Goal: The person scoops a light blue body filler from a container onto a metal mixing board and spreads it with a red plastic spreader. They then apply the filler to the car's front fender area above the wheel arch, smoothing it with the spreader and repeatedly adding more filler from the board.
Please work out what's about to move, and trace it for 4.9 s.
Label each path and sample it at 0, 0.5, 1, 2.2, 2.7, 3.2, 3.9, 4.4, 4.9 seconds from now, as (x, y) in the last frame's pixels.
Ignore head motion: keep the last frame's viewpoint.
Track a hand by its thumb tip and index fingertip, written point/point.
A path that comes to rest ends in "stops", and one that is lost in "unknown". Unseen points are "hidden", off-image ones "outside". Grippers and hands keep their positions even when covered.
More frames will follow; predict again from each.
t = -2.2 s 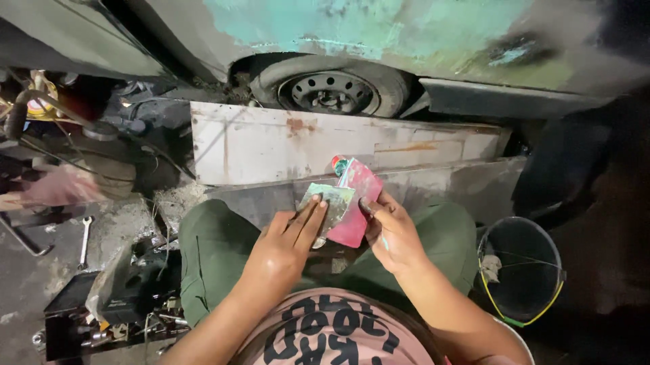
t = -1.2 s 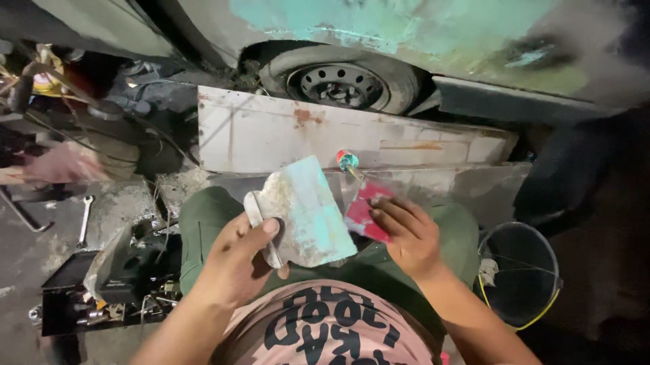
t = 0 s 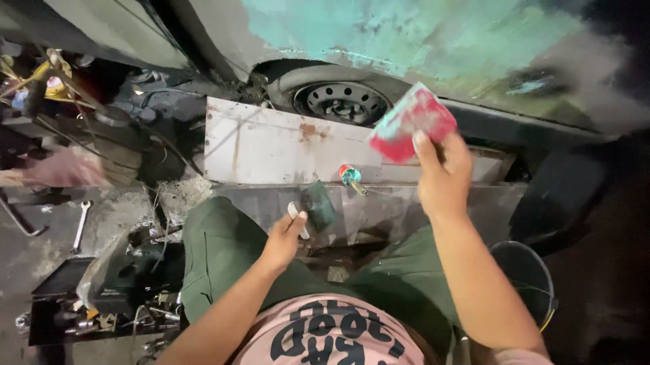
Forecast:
red plastic spreader: (411, 124) outside (359, 100) hidden outside (384, 184) (395, 201) (393, 92) (357, 35)
wide metal putty blade with blue filler: (314, 209) (303, 203) (296, 209) (300, 193) (321, 107) (329, 51) (304, 136) (289, 188) (289, 193)
left hand: (301, 217)/(305, 226) (290, 208)/(295, 209) (283, 211)/(286, 213) (286, 196)/(292, 200) (305, 110)/(311, 111) (312, 43)/(320, 57) outside (274, 199)/(277, 192) (266, 224)/(270, 227)
right hand: (419, 136)/(425, 133) outside (359, 95)/(361, 96) (465, 8)/outside (450, 3)/outside (384, 185)/(385, 186) (394, 203)/(397, 202) (390, 105)/(388, 104) (345, 45)/(346, 40)

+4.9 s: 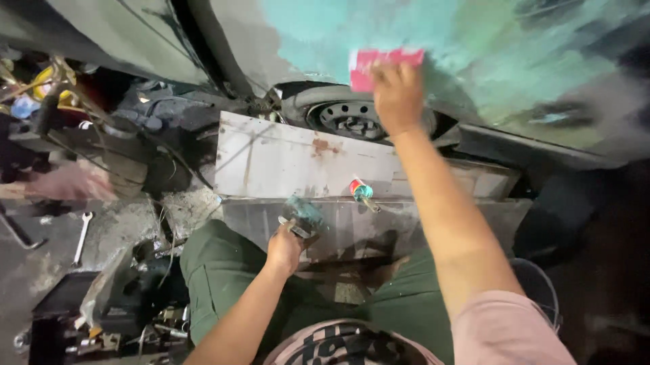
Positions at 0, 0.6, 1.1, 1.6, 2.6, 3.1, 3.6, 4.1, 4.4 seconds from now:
red plastic spreader: (384, 68) (362, 99) hidden hidden (408, 137) (472, 62) (481, 51) (493, 38) (500, 30)
left hand: (280, 249)/(284, 253) (297, 226)/(298, 234) (296, 224)/(295, 228) (313, 241)/(305, 228) (290, 228)/(288, 235) (287, 235)/(291, 239) (312, 240)/(302, 231) (288, 231)/(292, 247) (291, 232)/(292, 233)
right hand: (371, 77)/(372, 72) (371, 96)/(371, 99) (476, 14)/(479, 4) (480, 17)/(482, 31) (412, 135)/(420, 132) (491, 59)/(478, 65) (596, 21)/(584, 40) unknown

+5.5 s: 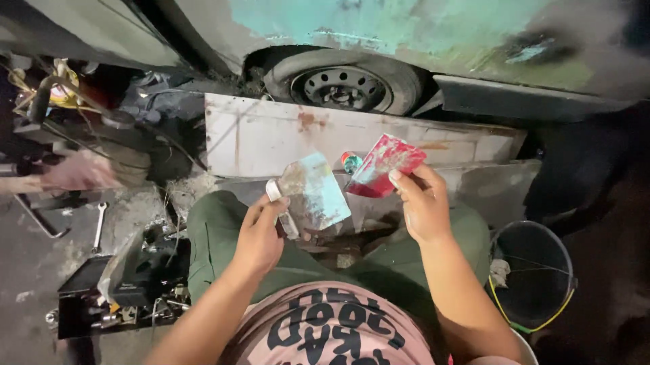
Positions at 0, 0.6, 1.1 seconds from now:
red plastic spreader: (385, 166) (372, 198) (376, 206)
wide metal putty blade with blue filler: (310, 195) (320, 208) (325, 202)
left hand: (287, 201)/(279, 193) (293, 215)/(303, 208) (309, 227)/(315, 220)
right hand: (389, 172)/(396, 166) (380, 212)/(367, 199) (395, 213)/(392, 195)

